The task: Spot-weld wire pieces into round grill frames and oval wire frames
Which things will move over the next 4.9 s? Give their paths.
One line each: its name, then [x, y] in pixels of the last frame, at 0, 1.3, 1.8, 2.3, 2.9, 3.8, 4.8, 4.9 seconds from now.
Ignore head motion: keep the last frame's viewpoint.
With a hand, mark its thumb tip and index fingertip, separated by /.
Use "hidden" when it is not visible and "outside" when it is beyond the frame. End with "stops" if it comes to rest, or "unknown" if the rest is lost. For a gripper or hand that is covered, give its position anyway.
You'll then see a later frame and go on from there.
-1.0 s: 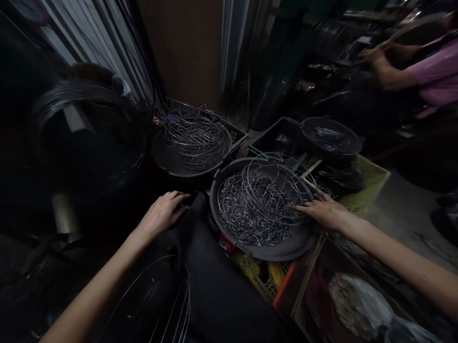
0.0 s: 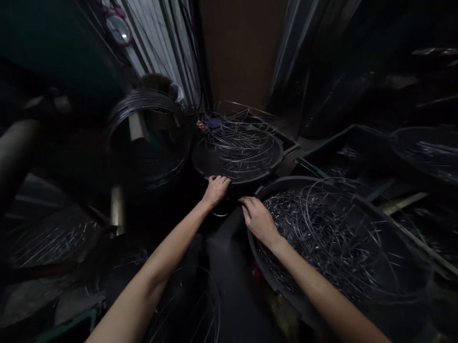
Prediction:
black pan holding wire frames: [237, 154] [236, 150] [239, 152] [239, 152] [236, 157] [224, 190] stops
short wire pieces: hidden hidden hidden hidden [235, 203] outside outside outside
left hand: [229, 187]/[231, 184] [232, 174]/[229, 169] [232, 172]/[230, 166] [233, 170]/[230, 163] [232, 182]/[231, 174] unknown

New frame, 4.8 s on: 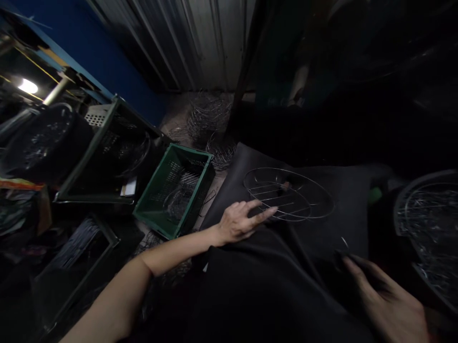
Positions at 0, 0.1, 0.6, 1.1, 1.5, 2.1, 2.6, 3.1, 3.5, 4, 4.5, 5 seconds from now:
oval wire frame: [288, 193] [288, 193] [294, 176] [291, 166] [292, 167] [288, 166] [292, 168] [299, 171] [293, 170] [301, 168] [293, 165] [293, 165]
short wire pieces: [348, 239] [345, 244] [356, 204] hidden hidden hidden hidden hidden hidden hidden hidden hidden
left hand: [262, 223]/[272, 212] [262, 212]/[277, 207] [271, 173]/[298, 149] [276, 165]/[297, 139] [274, 164]/[294, 137] [275, 162]/[295, 136] [279, 166]/[298, 136] [230, 136]/[228, 131] [232, 143]/[231, 138] [277, 169]/[293, 135] [276, 164]/[290, 136] [277, 161]/[290, 134]

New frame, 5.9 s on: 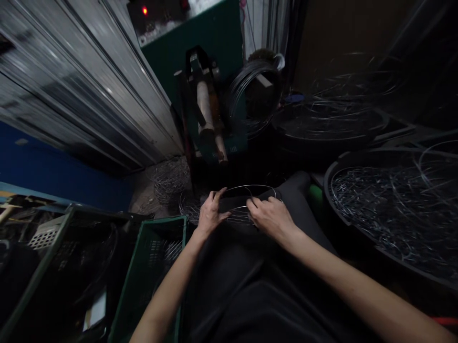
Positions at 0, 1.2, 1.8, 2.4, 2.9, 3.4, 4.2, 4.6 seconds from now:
oval wire frame: [245, 202] [237, 185] [231, 179] [230, 178] [229, 174] stops
left hand: [229, 211]/[225, 188] [221, 198]/[214, 177] [220, 195]/[212, 174] [219, 193]/[211, 175] [218, 190]/[210, 172] [219, 187]/[209, 171] stops
right hand: [252, 207]/[249, 204] [238, 191]/[231, 189] [237, 185]/[228, 185] [236, 185]/[225, 183] [236, 180]/[225, 179] [233, 176]/[225, 175] [228, 177]/[222, 175] [231, 179]/[222, 177]

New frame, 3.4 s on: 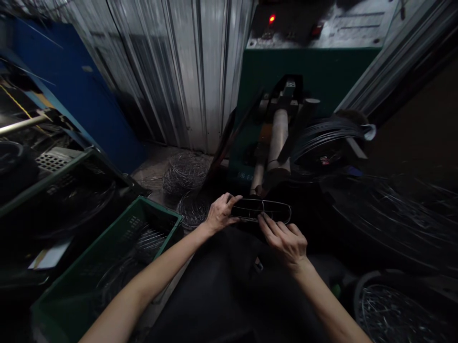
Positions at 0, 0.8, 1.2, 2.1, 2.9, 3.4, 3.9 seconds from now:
oval wire frame: [260, 211] [261, 208] [262, 210] [259, 206] [269, 261] [256, 269] [256, 269]
left hand: [242, 219]/[241, 196] [239, 215]/[238, 194] [241, 216]/[240, 195] [241, 212]/[240, 190] [268, 274]/[277, 240] [234, 292]/[237, 276] [236, 300]/[244, 285]
right hand: [270, 223]/[260, 216] [264, 221]/[258, 214] [266, 225]/[255, 215] [264, 220]/[255, 211] [297, 283]/[293, 273] [236, 308]/[232, 294] [234, 324]/[242, 301]

